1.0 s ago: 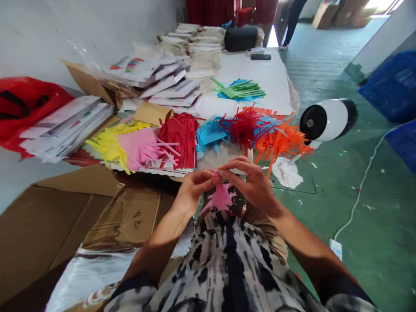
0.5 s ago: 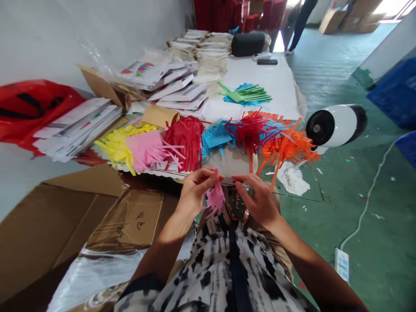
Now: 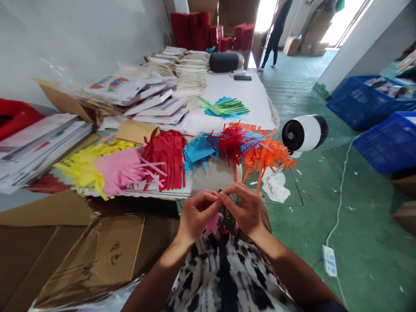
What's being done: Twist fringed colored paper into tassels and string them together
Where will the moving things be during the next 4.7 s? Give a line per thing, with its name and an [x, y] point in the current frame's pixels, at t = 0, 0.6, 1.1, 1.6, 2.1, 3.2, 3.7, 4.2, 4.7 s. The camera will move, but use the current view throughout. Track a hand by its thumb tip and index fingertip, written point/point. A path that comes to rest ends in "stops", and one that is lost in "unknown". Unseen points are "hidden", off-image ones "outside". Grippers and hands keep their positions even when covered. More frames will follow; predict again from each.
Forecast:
pink paper tassel: [213, 222] [217, 214] [202, 201] [200, 197] [198, 205] [203, 220] [205, 225] [213, 220] [214, 234]
left hand: [223, 201]/[220, 205] [227, 198]/[226, 197] [213, 177]/[212, 181] [212, 180]/[212, 183] [203, 184]/[205, 186] [220, 213]/[221, 215] [222, 216]/[223, 217] [228, 212]/[225, 212] [234, 215]/[224, 203]
right hand: [222, 194]/[221, 200] [227, 191]/[226, 196] [213, 123]/[212, 122] [207, 127]/[210, 125] [201, 156]/[201, 157] [224, 209]/[222, 210] [224, 213]/[222, 215] [229, 208]/[229, 208] [229, 209]/[229, 210]

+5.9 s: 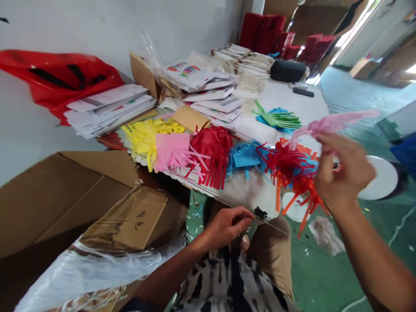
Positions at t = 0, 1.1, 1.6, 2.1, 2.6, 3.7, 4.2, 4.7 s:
pink paper tassel: [328, 126] [292, 150] stops
pink fringed paper sheet: [173, 149] [168, 122] [176, 72] [266, 238] [254, 207] [252, 197] [249, 198] [246, 198]
left hand: [253, 222]/[255, 222] [159, 89]/[154, 95] [156, 27]/[151, 34] [307, 218]/[279, 203] [236, 202]/[232, 200] [248, 216]/[256, 211] [239, 196]/[234, 201] [235, 193]/[229, 199]
right hand: [322, 150]/[316, 135] [269, 173]/[267, 166] [283, 187]/[283, 168] [301, 246]/[274, 226] [273, 209]/[278, 203] [264, 225]/[254, 209] [265, 200]/[267, 208] [264, 197]/[266, 203]

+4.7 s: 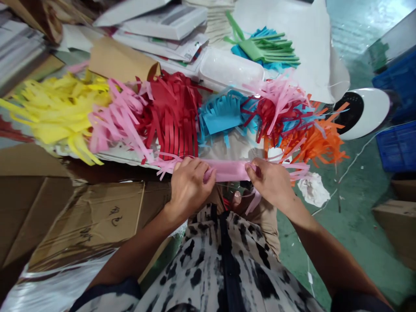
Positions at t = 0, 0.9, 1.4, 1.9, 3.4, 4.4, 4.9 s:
pink fringed paper sheet: [229, 170] [241, 169] [236, 171] [230, 173] [240, 174] [242, 179] [236, 182]
left hand: [213, 169]/[207, 178] [223, 176]/[238, 174] [220, 184]/[239, 183] [199, 188]/[215, 181] [231, 178]/[238, 180] [233, 191]/[244, 185] [227, 184]/[224, 182]
right hand: [248, 166]/[251, 171] [264, 167]/[265, 161] [246, 189]/[240, 172] [245, 189]/[243, 173] [249, 186]/[237, 183] [249, 192]/[242, 185] [251, 190]/[247, 189]

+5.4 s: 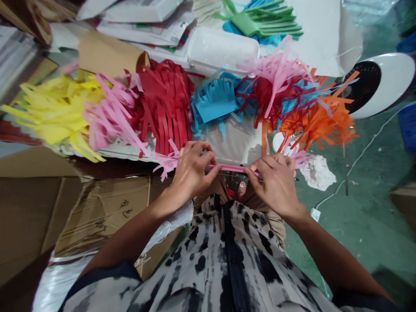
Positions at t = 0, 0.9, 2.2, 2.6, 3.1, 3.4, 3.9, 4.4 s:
pink fringed paper sheet: [233, 169] [241, 170] [238, 169] [238, 168] [238, 167] [238, 167] [240, 177] [262, 215]
left hand: [219, 164]/[213, 165] [230, 174]/[233, 175] [228, 170]/[222, 171] [224, 167]/[220, 170] [221, 163]/[224, 161] [218, 172]/[234, 167] [231, 184]/[232, 182] [266, 213]/[250, 215]
right hand: [247, 168]/[253, 172] [254, 181]/[247, 174] [252, 170]/[255, 174] [254, 166]/[256, 172] [256, 166]/[254, 162] [253, 174]/[242, 170] [246, 179]/[239, 179] [281, 213]/[269, 209]

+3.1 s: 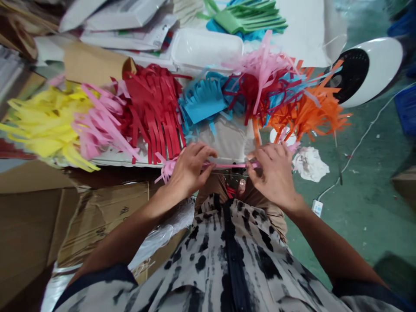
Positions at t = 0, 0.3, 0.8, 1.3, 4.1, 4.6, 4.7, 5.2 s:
pink fringed paper sheet: [231, 166] [229, 163] [227, 169] [224, 189] hidden hidden hidden [231, 196]
left hand: [213, 163]/[216, 161] [211, 171]/[227, 166] [225, 183]/[226, 180] [255, 209]/[242, 212] unknown
right hand: [248, 163]/[247, 160] [245, 171]/[235, 168] [238, 177]/[232, 177] [268, 208]/[257, 205] [248, 197]/[245, 190] [270, 209]/[259, 202] [270, 211]/[259, 203] [272, 218]/[262, 209]

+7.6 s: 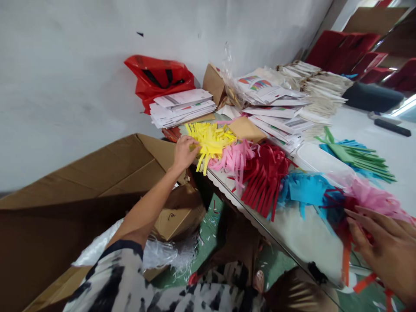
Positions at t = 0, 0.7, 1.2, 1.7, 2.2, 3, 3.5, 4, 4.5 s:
yellow fringed paper sheet: [207, 140] [215, 110] [339, 175] outside hidden [394, 294] outside outside [383, 296]
left hand: [200, 147]/[198, 143] [204, 84]/[200, 91] [329, 155]/[322, 158] outside/[382, 282] outside/[349, 302] [298, 255]/[331, 253] [333, 289]/[392, 286] [304, 225]/[309, 229] [277, 245]/[304, 225]

